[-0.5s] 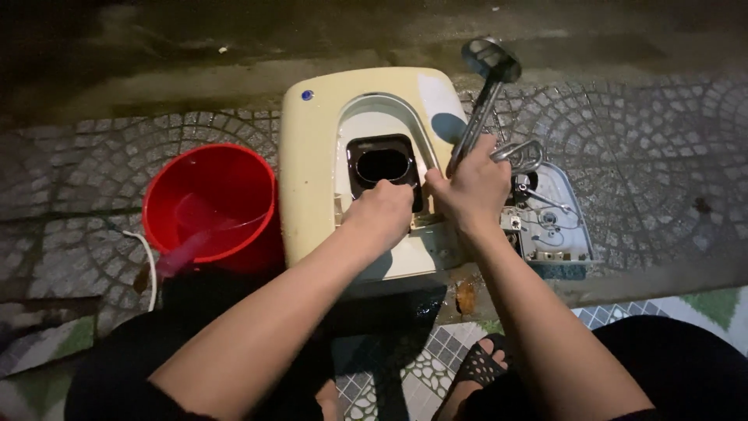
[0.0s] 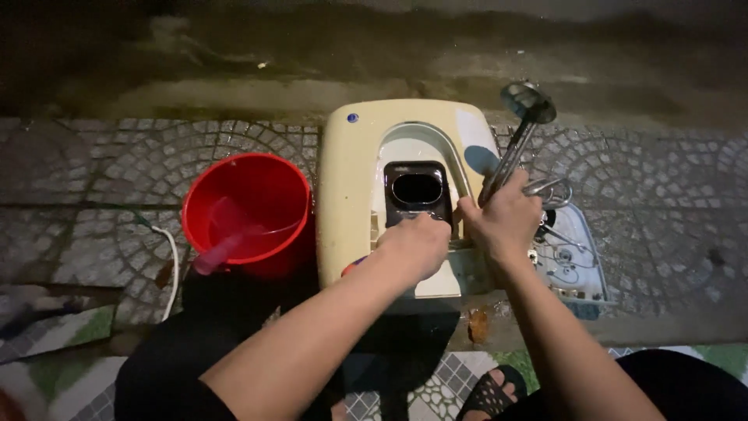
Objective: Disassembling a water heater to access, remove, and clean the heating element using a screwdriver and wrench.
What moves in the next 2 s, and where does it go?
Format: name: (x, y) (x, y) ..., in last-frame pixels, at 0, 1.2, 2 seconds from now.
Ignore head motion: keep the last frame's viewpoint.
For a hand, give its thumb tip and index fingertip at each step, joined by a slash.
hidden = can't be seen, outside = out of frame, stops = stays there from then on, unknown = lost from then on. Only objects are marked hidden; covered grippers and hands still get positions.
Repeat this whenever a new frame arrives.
left hand: (428, 235)/(430, 248) (437, 223)/(433, 224) (433, 196)/(435, 191)

